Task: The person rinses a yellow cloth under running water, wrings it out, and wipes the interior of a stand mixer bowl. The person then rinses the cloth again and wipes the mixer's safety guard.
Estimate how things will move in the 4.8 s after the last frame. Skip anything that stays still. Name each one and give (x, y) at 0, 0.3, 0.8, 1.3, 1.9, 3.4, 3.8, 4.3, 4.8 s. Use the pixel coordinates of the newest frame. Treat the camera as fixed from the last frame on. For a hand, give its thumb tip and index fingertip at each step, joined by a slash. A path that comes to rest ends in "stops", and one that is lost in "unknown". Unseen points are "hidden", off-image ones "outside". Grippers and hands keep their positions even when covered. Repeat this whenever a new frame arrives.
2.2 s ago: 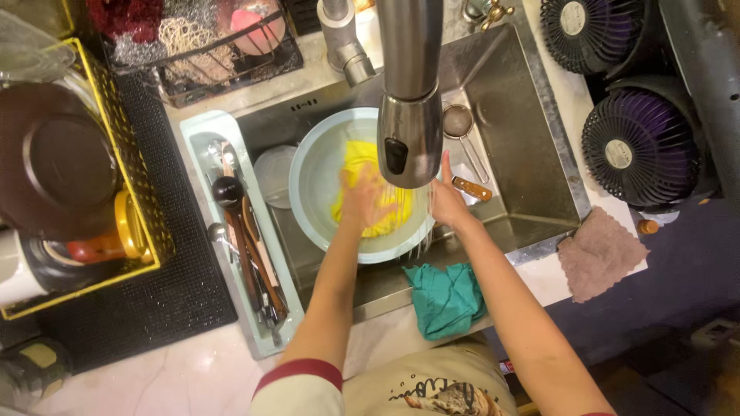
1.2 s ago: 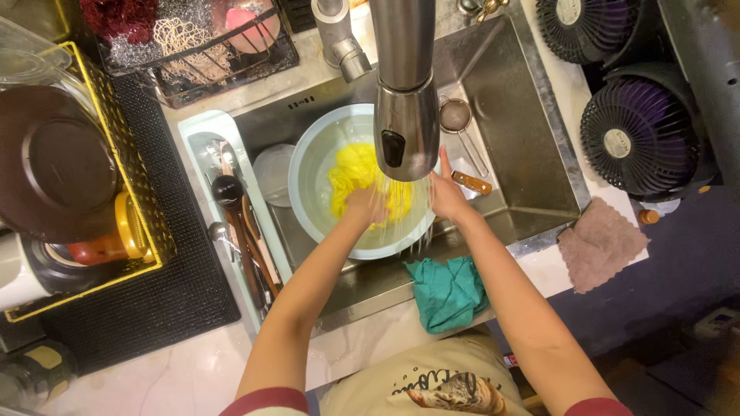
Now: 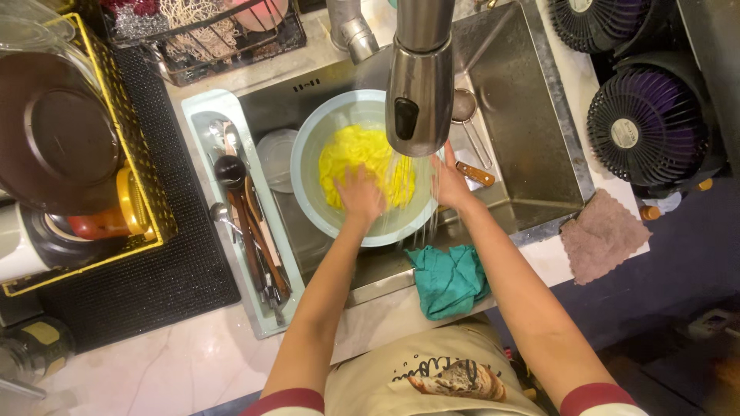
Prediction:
yellow cloth: (365, 169) (366, 173) (365, 172) (360, 171) (370, 173) (360, 169) (373, 167) (366, 142) (363, 166)
left hand: (380, 199)/(374, 174) (400, 189)/(389, 155) (398, 177)/(387, 145) (389, 180)/(375, 154) (387, 157)/(380, 150) (378, 155)/(373, 152) (362, 144)/(357, 141) (353, 114)/(345, 92) (359, 196)/(359, 193)
right hand: (436, 178)/(427, 146) (434, 180)/(422, 151) (437, 182)/(428, 152) (435, 187)/(425, 158) (435, 183)/(426, 161) (393, 198)/(400, 160) (390, 181)/(395, 150) (411, 123)/(413, 106) (395, 193)/(386, 187)

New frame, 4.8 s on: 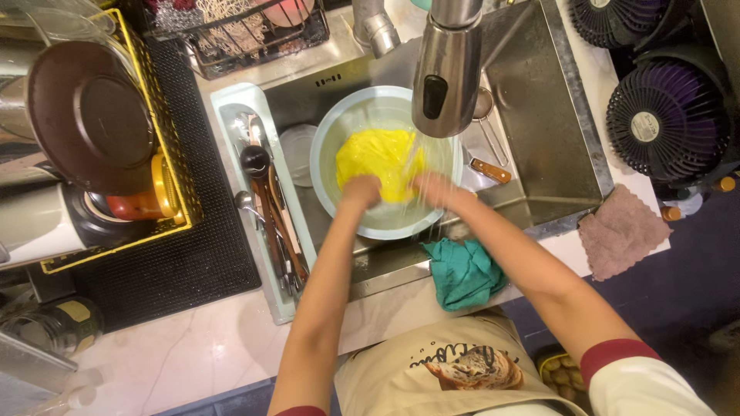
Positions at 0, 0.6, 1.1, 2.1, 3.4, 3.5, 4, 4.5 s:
left hand: (375, 191)/(375, 189) (376, 187)/(371, 178) (395, 174)/(389, 171) (385, 130)/(383, 105) (401, 237)/(404, 208) (415, 259)/(421, 227) outside/(725, 402) outside
right hand: (410, 189)/(402, 183) (411, 203)/(412, 183) (413, 170)/(415, 166) (474, 152)/(472, 142) (485, 195)/(474, 171) (491, 215)/(485, 188) outside outside

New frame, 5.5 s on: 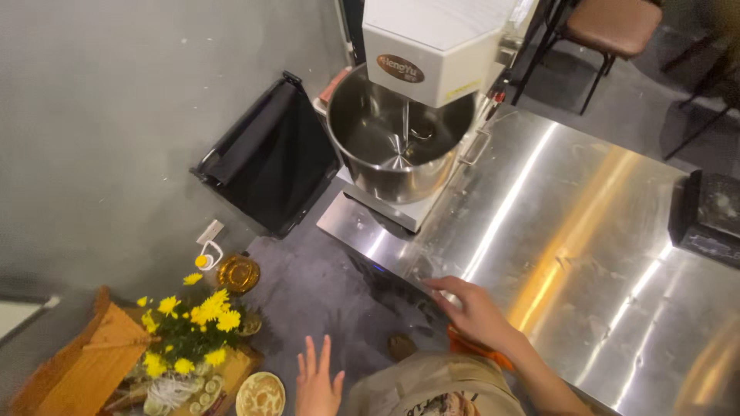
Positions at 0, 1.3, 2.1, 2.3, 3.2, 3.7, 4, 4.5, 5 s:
left hand: (342, 376)/(326, 336) outside outside outside outside outside stops
right hand: (435, 298)/(426, 282) outside outside outside outside outside outside outside outside

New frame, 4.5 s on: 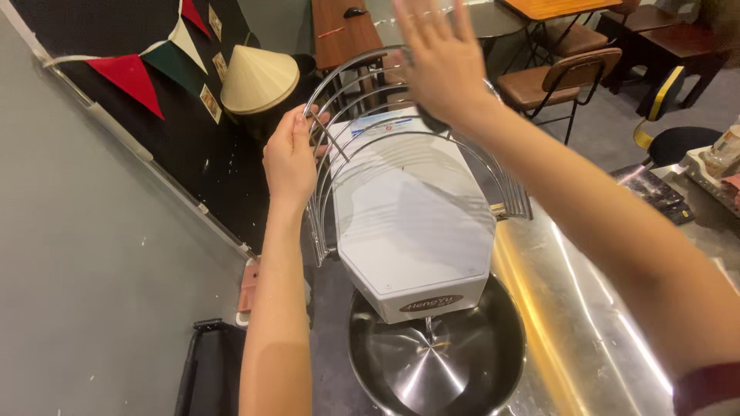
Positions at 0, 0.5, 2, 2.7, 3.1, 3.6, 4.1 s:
gray cloth: (425, 98) (388, 86) (372, 82) (369, 86) (328, 65) (377, 39) (475, 21)
left hand: (299, 113)/(316, 104) (299, 114)/(314, 103) (303, 119)/(313, 109) (300, 117)/(309, 108) (282, 124)/(278, 112) (292, 130)/(286, 127) (287, 130)/(284, 126)
right hand: (391, 51)/outside (403, 86)/(389, 65) (380, 98)/(364, 78) (388, 83)/(364, 59) (316, 94)/(299, 80) (384, 48)/(388, 40) outside

